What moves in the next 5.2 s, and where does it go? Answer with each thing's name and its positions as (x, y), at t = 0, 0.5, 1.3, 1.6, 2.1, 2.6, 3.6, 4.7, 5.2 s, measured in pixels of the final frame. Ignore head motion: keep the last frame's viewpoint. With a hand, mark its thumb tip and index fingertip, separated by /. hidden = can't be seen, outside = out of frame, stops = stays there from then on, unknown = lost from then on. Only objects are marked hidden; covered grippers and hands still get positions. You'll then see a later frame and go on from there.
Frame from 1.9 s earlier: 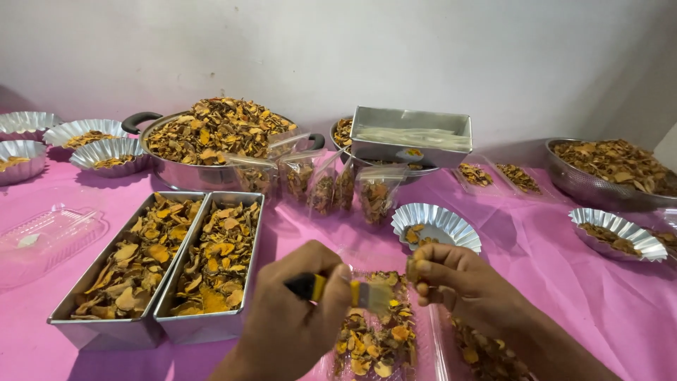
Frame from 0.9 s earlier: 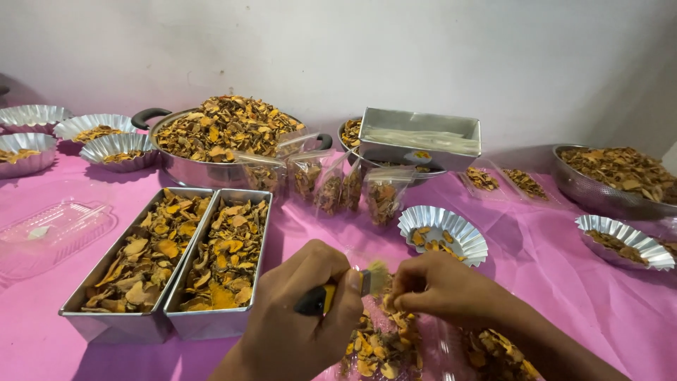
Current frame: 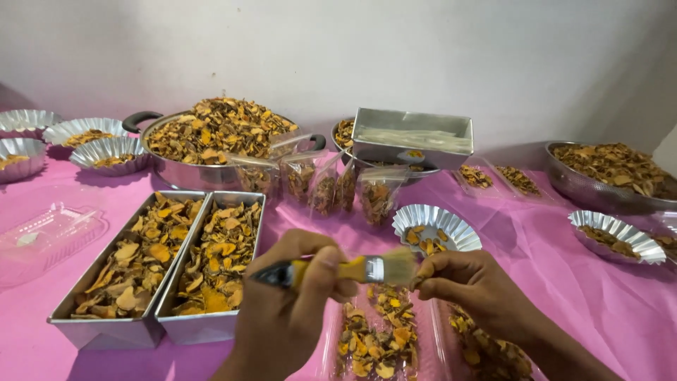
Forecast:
small paintbrush with yellow and black handle: (336, 271) (319, 265) (332, 282) (349, 295) (348, 282) (343, 284) (354, 305) (334, 279) (336, 283)
dried turmeric slice: hidden hidden (390, 278) (413, 262) (427, 247) hidden hidden hidden hidden
left hand: (330, 256)/(341, 268) (319, 244)/(326, 258) (335, 265)/(332, 279) (350, 278)/(352, 294) (344, 257)/(350, 272) (351, 272)/(348, 277) (361, 288)/(360, 304) (340, 260)/(339, 275) (344, 267)/(340, 276)
right hand: (421, 289)/(416, 290) (417, 248)/(421, 255) (389, 289)/(395, 297) (413, 267)/(413, 277) (437, 254)/(432, 264) (400, 342)/(412, 336) (411, 280)/(406, 282) (414, 278)/(403, 277) (393, 316)/(393, 305)

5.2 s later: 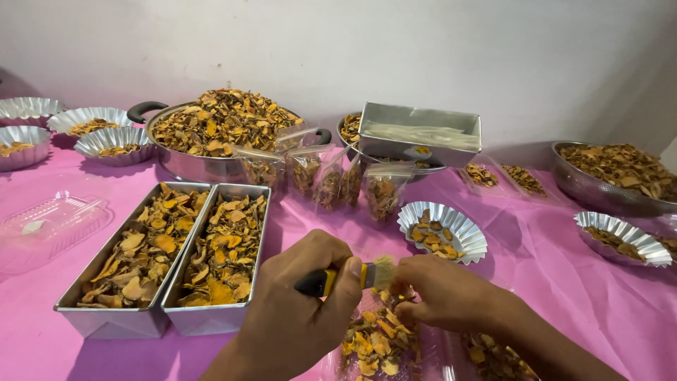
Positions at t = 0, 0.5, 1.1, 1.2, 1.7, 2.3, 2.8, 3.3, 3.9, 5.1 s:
small paintbrush with yellow and black handle: (345, 279) (364, 287) (370, 281) (366, 281) (367, 280) (352, 278) (347, 277) (347, 282) (347, 290) (358, 291)
left hand: (353, 263)/(349, 272) (370, 282)/(371, 284) (374, 271)/(374, 280) (364, 266)/(364, 275) (373, 276)/(373, 282) (359, 263)/(355, 274) (362, 264)/(353, 269) (360, 270)/(351, 279) (360, 273)/(352, 283) (376, 277)/(364, 285)
right hand: (397, 314)/(398, 302) (440, 266)/(426, 269) (437, 261)/(421, 255) (437, 262)/(422, 255) (426, 256)/(420, 257) (446, 232)/(456, 226) (383, 346)/(395, 341) (405, 317)/(388, 319) (398, 335)/(397, 334) (413, 336)/(423, 329)

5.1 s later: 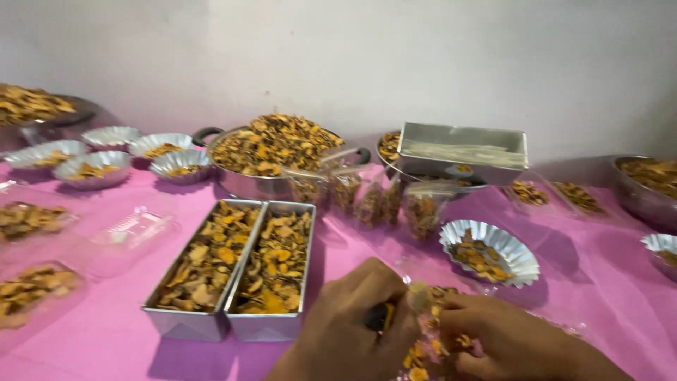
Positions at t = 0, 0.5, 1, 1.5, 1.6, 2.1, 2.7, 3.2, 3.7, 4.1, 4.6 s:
small paintbrush with yellow and black handle: (396, 309) (377, 310) (365, 310) (435, 326) (454, 331) (420, 328) (417, 327) (409, 327) (428, 315) (412, 320) (412, 320)
left hand: (413, 296)/(401, 304) (336, 231)/(320, 232) (185, 265)/(137, 253) (434, 313)/(424, 336) (460, 336)/(453, 344) (436, 316)/(422, 323) (433, 316)/(420, 322) (427, 313)/(416, 320) (432, 306)/(431, 312) (423, 306)/(413, 314) (422, 308)/(414, 313)
right hand: (453, 359)/(462, 353) (211, 379)/(250, 375) (435, 295)/(432, 293) (472, 302)/(473, 309) (481, 301)/(476, 305) (491, 274)/(507, 295) (434, 341)/(436, 354) (436, 330)/(435, 335) (486, 305)/(477, 307) (501, 269)/(502, 233) (449, 357)/(455, 358)

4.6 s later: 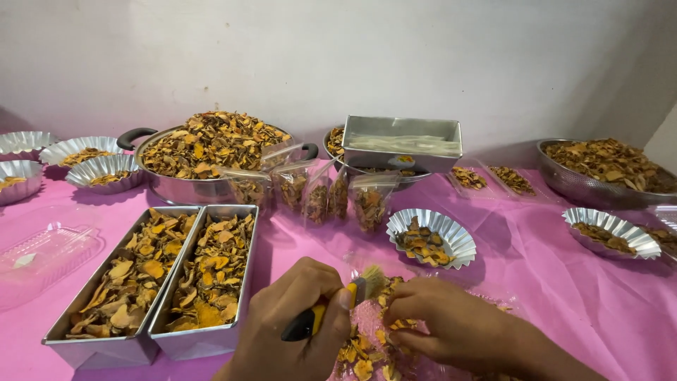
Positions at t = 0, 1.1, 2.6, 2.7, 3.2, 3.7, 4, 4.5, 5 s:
small paintbrush with yellow and black handle: (334, 306) (350, 298) (358, 312) (358, 312) (354, 313) (346, 299) (324, 264) (343, 280) (347, 291)
dried turmeric slice: hidden hidden hidden hidden (403, 332) (403, 288) (413, 284) hidden hidden
left hand: (343, 293)/(338, 299) (370, 291)/(359, 289) (376, 304)/(369, 303) (377, 306)/(370, 303) (375, 305)/(364, 306) (352, 286)/(352, 302) (320, 242)/(327, 261) (354, 272)/(347, 279) (365, 284)/(352, 293)
right hand: (386, 336)/(393, 336) (403, 337)/(401, 344) outside/(404, 376) outside/(404, 377) (402, 332)/(407, 333) (408, 290)/(404, 288) (421, 288)/(415, 287) (432, 246)/(464, 275) (412, 311)/(407, 308)

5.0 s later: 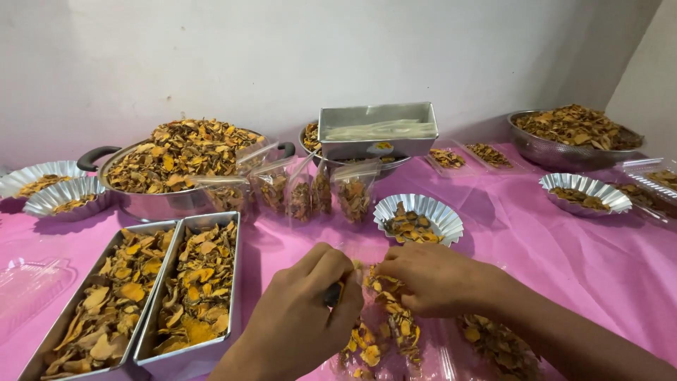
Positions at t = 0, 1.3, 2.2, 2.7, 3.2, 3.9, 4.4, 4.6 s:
small paintbrush with yellow and black handle: (340, 286) (339, 298) (346, 288) (345, 291) (328, 282) (325, 296) (350, 302) (358, 290)
left hand: (357, 276)/(344, 287) (349, 284)/(347, 291) (354, 277)/(347, 286) (350, 279)/(341, 289) (335, 265)/(325, 276) (334, 276)/(324, 288) (362, 285)/(349, 295) (357, 284)/(356, 290)
right hand: (407, 297)/(402, 294) (392, 284)/(401, 289) (414, 215)/(415, 219) (415, 257)/(411, 261) (402, 292)/(386, 289) (389, 304)/(395, 305) (401, 287)/(404, 287) (407, 274)/(410, 277)

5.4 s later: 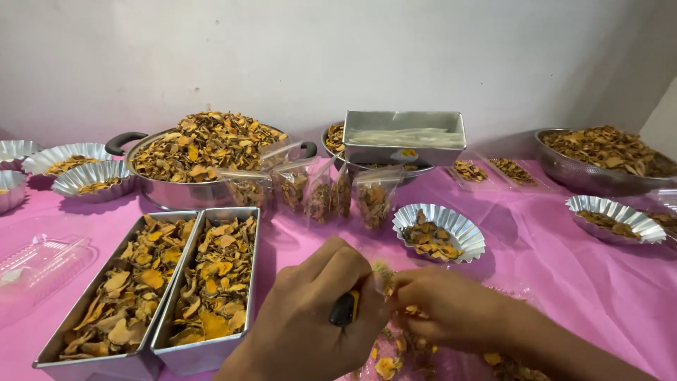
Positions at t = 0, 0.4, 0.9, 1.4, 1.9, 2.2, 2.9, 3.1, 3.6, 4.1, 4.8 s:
small paintbrush with yellow and black handle: (360, 296) (360, 303) (375, 313) (376, 286) (360, 285) (359, 290) (366, 293) (354, 281) (352, 283) (345, 281) (350, 286)
dried turmeric slice: hidden hidden (438, 261) (428, 243) hidden hidden hidden hidden hidden hidden hidden
left hand: (376, 278)/(363, 287) (376, 277)/(360, 296) (383, 294)/(385, 306) (381, 278)/(375, 287) (375, 274)/(365, 281) (379, 277)/(360, 284) (367, 272)/(362, 290) (351, 256)/(356, 269) (359, 259)/(347, 283) (357, 261)/(341, 279) (362, 275)/(347, 285)
right hand: (391, 323)/(399, 330) (395, 336)/(405, 335) (448, 266)/(438, 264) (432, 240)/(438, 252) (413, 304)/(408, 309) (400, 308)/(414, 310) (424, 291)/(418, 288) (430, 298)/(428, 298) (434, 278)/(430, 282) (424, 274)/(443, 289) (415, 290)/(420, 300)

